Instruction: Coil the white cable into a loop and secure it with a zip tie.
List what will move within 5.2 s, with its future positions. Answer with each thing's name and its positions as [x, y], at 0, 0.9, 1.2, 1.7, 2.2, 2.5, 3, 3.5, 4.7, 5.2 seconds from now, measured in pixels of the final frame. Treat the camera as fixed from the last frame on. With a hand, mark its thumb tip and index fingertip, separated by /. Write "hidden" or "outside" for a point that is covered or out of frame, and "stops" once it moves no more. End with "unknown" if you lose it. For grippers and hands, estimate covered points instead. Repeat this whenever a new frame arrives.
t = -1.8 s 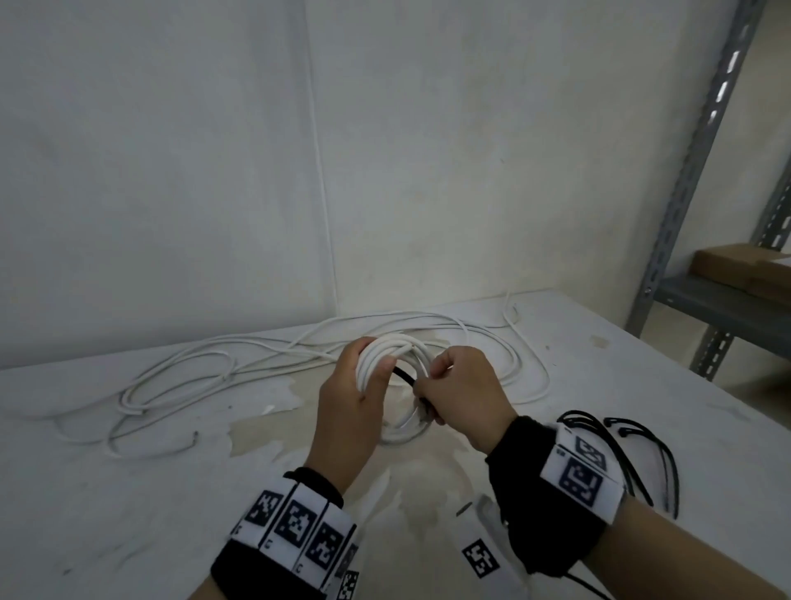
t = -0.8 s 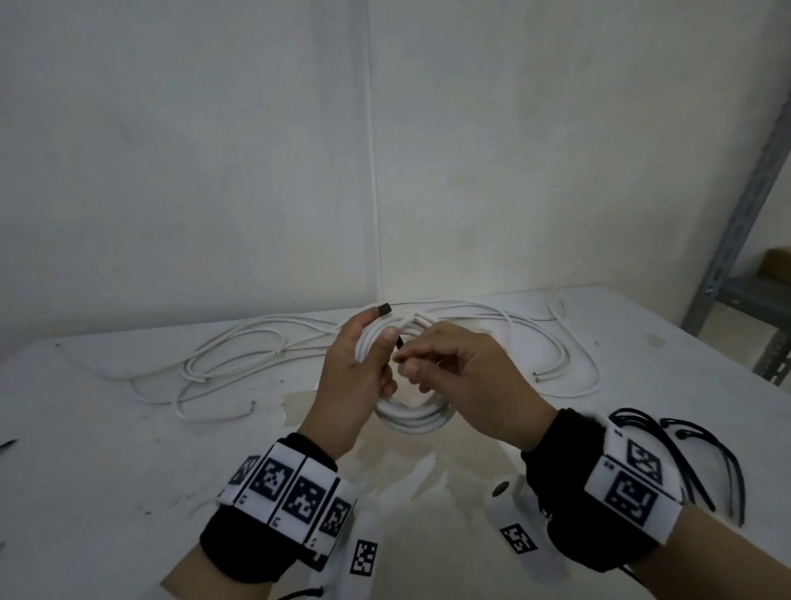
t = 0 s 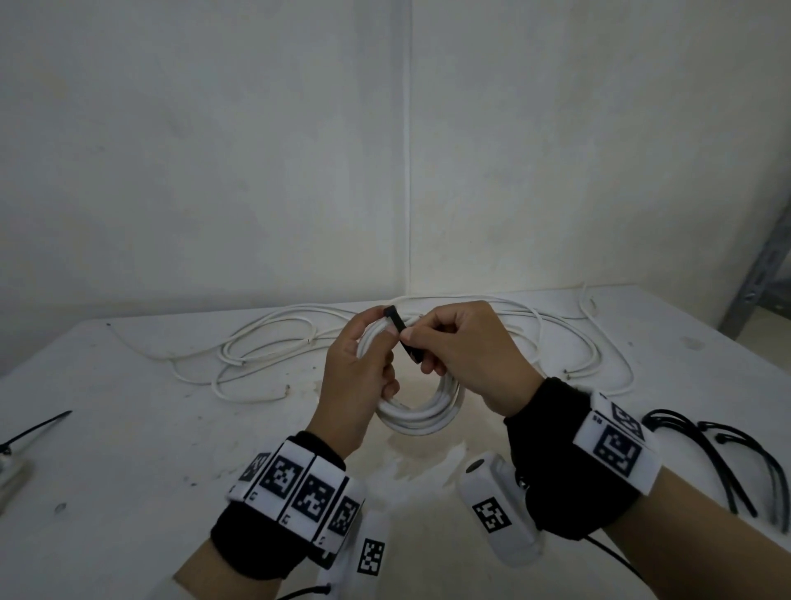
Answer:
coiled white cable: [417, 384] [411, 383] [411, 380] [400, 380] [402, 376] [405, 380] [418, 392] [417, 391] [379, 377] [314, 374]
black zip tie: [403, 330] [394, 329] [395, 316] [387, 310] [389, 303] [393, 320] [419, 311] [424, 304] [392, 284] [312, 291]
left hand: [391, 327]/[402, 310] [369, 307]/[399, 313] [383, 302]/[400, 305] [380, 301]/[392, 303] [385, 300]/[398, 300] [386, 309]/[398, 309] [411, 318]/[426, 326] [422, 321]/[429, 326] [381, 299]/[373, 320] [269, 297]/[301, 322]
right hand: [401, 329]/[407, 347] [396, 329]/[400, 347] [392, 320]/[398, 332] [382, 329]/[387, 340] [383, 325]/[392, 338] [405, 280]/[396, 292] [412, 269]/[414, 289] [413, 290]/[425, 308] [370, 268]/[373, 293] [316, 304]/[312, 335]

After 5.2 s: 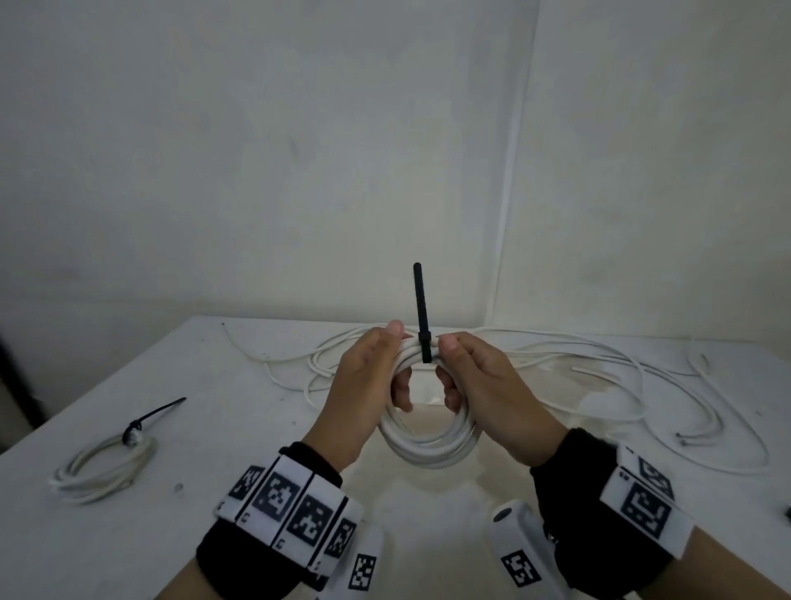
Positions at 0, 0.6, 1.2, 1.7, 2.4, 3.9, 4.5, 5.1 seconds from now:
coiled white cable: [429, 402] [355, 409] [301, 409] [254, 443] [147, 471] [119, 467] stops
black zip tie: [423, 317] [363, 323] [311, 327] [281, 370] [172, 414] stops
long white cable: [519, 334] [519, 334] [519, 334] [519, 334] [519, 334] [382, 308] [394, 278] [402, 267]
left hand: [395, 321]/[418, 348] [306, 343]/[329, 381] [248, 354]/[275, 385] [212, 400]/[233, 408] [109, 430]/[112, 454] [270, 360]/[272, 352] [287, 323]/[288, 322] [327, 303]/[336, 312]
right hand: [439, 333]/[435, 363] [367, 342]/[353, 366] [317, 337]/[310, 376] [268, 386]/[257, 376] [265, 388]/[273, 383] [448, 352]/[444, 349] [498, 316]/[490, 316] [476, 351]/[476, 345]

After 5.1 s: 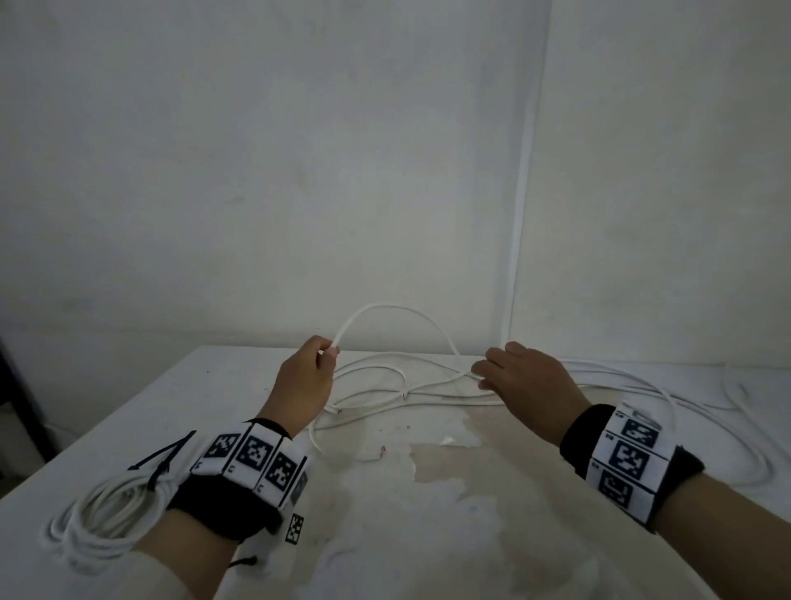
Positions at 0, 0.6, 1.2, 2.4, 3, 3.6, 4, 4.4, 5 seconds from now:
long white cable: [408, 309] [419, 369] [424, 304] [386, 338] [405, 339] [421, 375] [424, 392] [448, 426] [460, 446]
left hand: [330, 342]/[340, 350] [346, 357]/[349, 366] [324, 342]/[338, 347] [353, 402]/[372, 376] [354, 339]/[357, 350] [388, 344]/[399, 360] [401, 362]/[410, 378] [412, 360]/[414, 374] [398, 366]/[410, 391]
right hand: [490, 389]/[491, 384] [462, 354]/[468, 367] [490, 337]/[481, 341] [414, 357]/[401, 363] [455, 343]/[441, 322] [434, 331]/[420, 310] [437, 324]/[441, 335] [418, 357]/[431, 377] [431, 353]/[432, 367]

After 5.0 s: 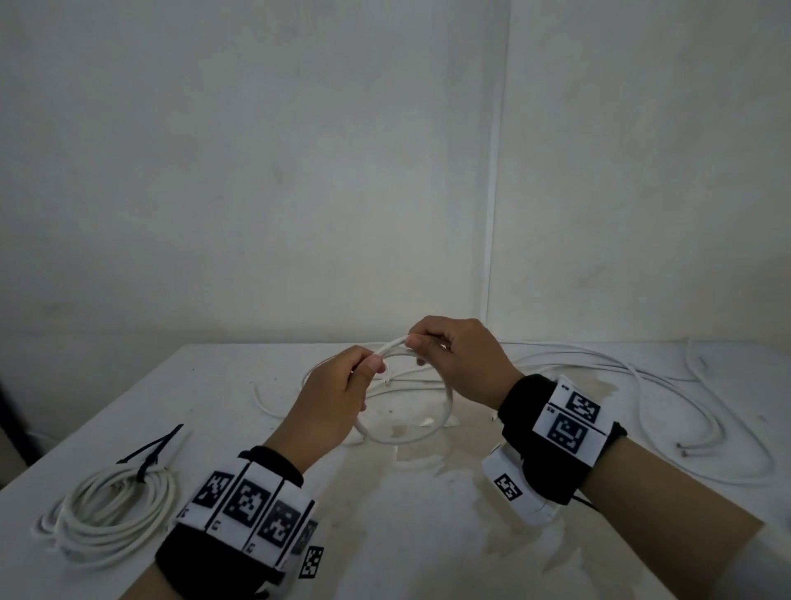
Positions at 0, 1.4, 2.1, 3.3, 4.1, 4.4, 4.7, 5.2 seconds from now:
long white cable: [403, 393] [419, 384] [408, 382] [428, 379] [431, 380] [436, 379] [435, 380] [409, 396]
left hand: [372, 348]/[384, 371] [385, 334]/[408, 354] [371, 339]/[390, 356] [368, 360]/[382, 371] [395, 372]/[404, 367] [388, 358]/[404, 365] [396, 358]/[412, 373] [390, 372]/[394, 381]
right hand: [403, 335]/[405, 348] [417, 336]/[416, 359] [416, 332]/[414, 364] [436, 330]/[445, 358] [439, 332]/[440, 351] [443, 331]/[440, 349] [440, 334]/[436, 353] [424, 351]/[437, 377]

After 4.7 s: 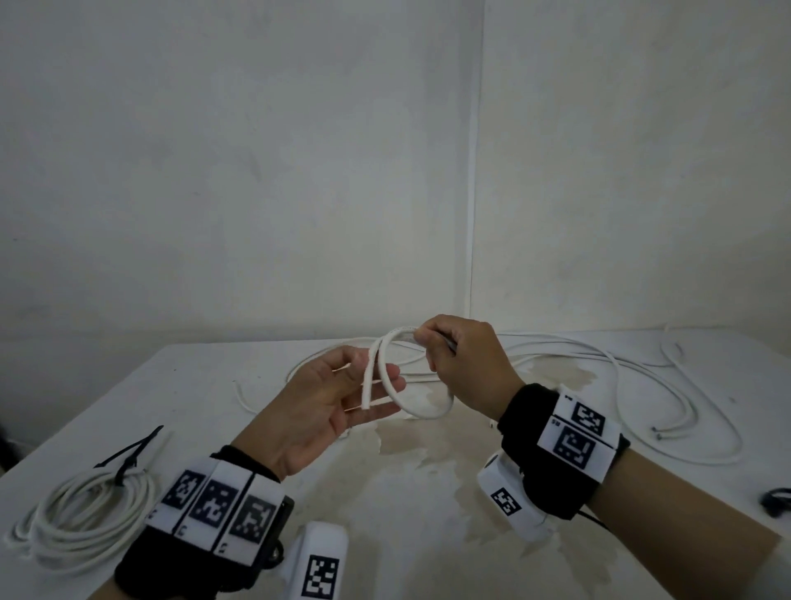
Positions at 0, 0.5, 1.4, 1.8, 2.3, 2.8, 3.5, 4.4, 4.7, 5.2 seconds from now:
long white cable: [412, 372] [386, 390] [401, 386] [400, 379] [410, 376] [314, 353] [355, 354] [372, 391] [378, 394] [384, 401]
left hand: [370, 352]/[388, 366] [368, 366]/[372, 375] [364, 357]/[377, 394] [362, 344]/[379, 388] [369, 350]/[389, 374] [274, 332]/[289, 350] [333, 338]/[350, 367] [350, 343]/[357, 371] [354, 342]/[363, 387] [368, 354]/[354, 389]
right hand: [417, 327]/[414, 346] [401, 344]/[413, 369] [407, 335]/[410, 352] [407, 329]/[412, 349] [415, 329]/[418, 348] [470, 327]/[467, 333] [358, 391]/[353, 396] [382, 346]/[381, 373] [380, 346]/[392, 376] [382, 344]/[407, 378]

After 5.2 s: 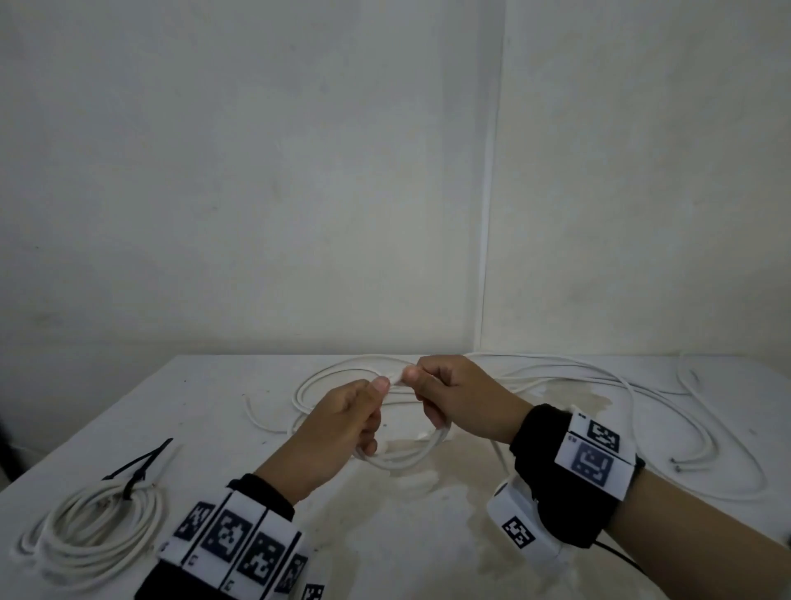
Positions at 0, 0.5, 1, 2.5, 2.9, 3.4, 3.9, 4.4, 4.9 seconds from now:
long white cable: [400, 423] [404, 404] [316, 365] [416, 442] [414, 420] [409, 405] [415, 395] [431, 410] [433, 431]
left hand: [385, 374]/[371, 410] [380, 358]/[392, 394] [271, 326]/[286, 351] [403, 380]/[406, 422] [393, 364]/[384, 404] [382, 352]/[375, 391] [379, 347]/[387, 388] [383, 370]/[403, 412] [399, 351]/[405, 410]
right hand: [400, 365]/[423, 400] [414, 348]/[418, 378] [469, 386]/[457, 378] [426, 363]/[436, 374] [433, 361]/[419, 357] [420, 380]/[409, 377] [433, 381]/[421, 375] [442, 359]/[443, 390] [431, 366]/[433, 397]

